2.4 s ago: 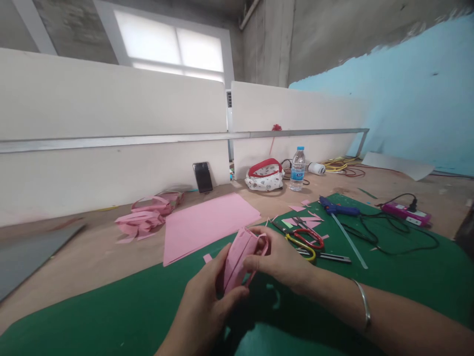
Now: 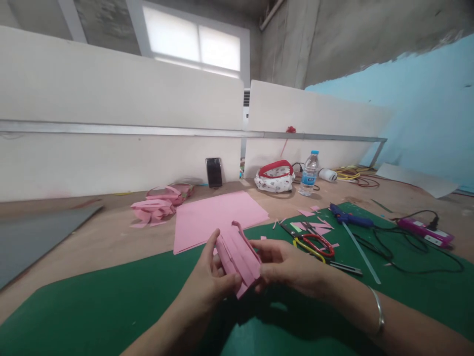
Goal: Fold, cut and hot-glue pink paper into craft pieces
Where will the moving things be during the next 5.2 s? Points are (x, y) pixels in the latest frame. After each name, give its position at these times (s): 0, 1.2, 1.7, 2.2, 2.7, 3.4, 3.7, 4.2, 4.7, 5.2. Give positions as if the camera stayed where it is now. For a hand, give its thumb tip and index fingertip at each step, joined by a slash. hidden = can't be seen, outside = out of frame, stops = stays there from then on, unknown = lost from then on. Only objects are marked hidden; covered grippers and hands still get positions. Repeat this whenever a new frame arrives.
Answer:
small pink paper bag with handles: (238, 259) (236, 258) (235, 258) (231, 257) (229, 258) (230, 258) (236, 256) (236, 250) (230, 242) (237, 244)
left hand: (248, 275)/(218, 232) (252, 282)/(216, 236) (251, 281)/(214, 237) (251, 276)/(213, 235) (241, 257)/(214, 231) (231, 248)/(229, 244) (234, 249)/(235, 248) (236, 253)/(227, 239) (229, 247)/(220, 231) (239, 254)/(227, 235)
right hand: (252, 275)/(237, 251) (259, 278)/(254, 265) (261, 274)/(261, 273) (259, 271)/(256, 277) (245, 280)/(238, 251) (242, 265)/(245, 251) (247, 262)/(247, 254) (252, 264)/(254, 232) (257, 260)/(261, 227) (259, 257)/(265, 240)

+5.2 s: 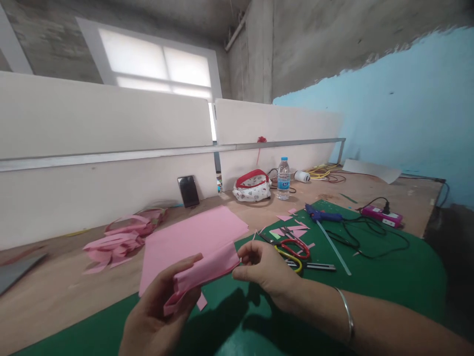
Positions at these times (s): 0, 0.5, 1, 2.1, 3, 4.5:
small pink paper bag with handles: (206, 271) (208, 276) (211, 279) (230, 312) (186, 280) (88, 297)
left hand: (205, 283)/(195, 263) (208, 283)/(198, 265) (212, 287)/(191, 260) (203, 314)/(216, 308) (156, 287)/(147, 289) (53, 322)/(50, 321)
right hand: (231, 279)/(238, 259) (231, 279)/(238, 263) (231, 305)/(225, 240) (259, 306)/(231, 306) (195, 282)/(205, 279) (96, 278)/(105, 279)

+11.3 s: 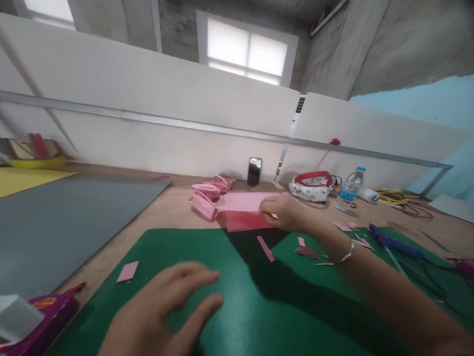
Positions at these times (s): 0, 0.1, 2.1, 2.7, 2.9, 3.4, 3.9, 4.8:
pink paper sheet: (250, 210) (255, 213) (280, 283) (280, 283) (280, 283) (269, 284) (260, 287) (264, 292)
left hand: (228, 278)/(225, 259) (243, 244)/(239, 211) (291, 275)/(292, 268) (289, 276)/(292, 283) (287, 279)/(285, 290) (212, 216)/(204, 231) (242, 241)/(240, 237) (261, 285)/(262, 254)
right hand: (266, 213)/(266, 219) (268, 220)/(266, 227) (293, 266)/(285, 255) (290, 272)/(291, 276) (292, 275)/(293, 280) (297, 316)/(307, 329) outside unknown

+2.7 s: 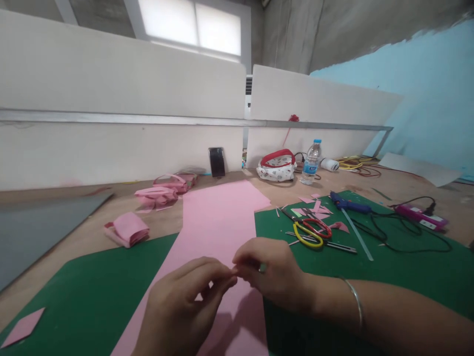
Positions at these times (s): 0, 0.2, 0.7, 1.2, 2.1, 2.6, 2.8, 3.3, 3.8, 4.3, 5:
pink paper sheet: (204, 292) (204, 292) (204, 292) (199, 297) (212, 296) (216, 287) (214, 289) (207, 293) (208, 300) (222, 288) (228, 284)
left hand: (231, 274)/(234, 281) (230, 277)/(229, 290) (139, 228)/(132, 248) (181, 248)/(187, 241) (215, 287)/(220, 251) (220, 285)/(225, 251) (196, 254)/(192, 234) (180, 266)/(167, 271) (209, 272)/(214, 282) (190, 269)/(195, 274) (187, 259)/(192, 257)
right hand: (233, 269)/(236, 272) (236, 271)/(238, 276) (244, 314)/(256, 322) outside unknown

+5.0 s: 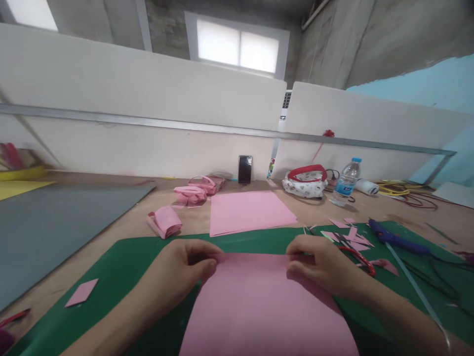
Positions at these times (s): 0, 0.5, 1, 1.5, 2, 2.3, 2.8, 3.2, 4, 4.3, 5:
pink paper sheet: (261, 305) (259, 296) (255, 292) (249, 295) (253, 298) (263, 296) (264, 305) (254, 303) (255, 290) (254, 294) (254, 298)
right hand: (291, 267)/(290, 266) (296, 255)/(293, 255) (293, 247)/(291, 252) (281, 252)/(280, 256) (281, 252)/(280, 255) (277, 251)/(280, 253) (281, 253)/(279, 254) (283, 252)/(283, 257) (286, 242)/(288, 249) (285, 244)/(287, 251) (280, 251)/(282, 255)

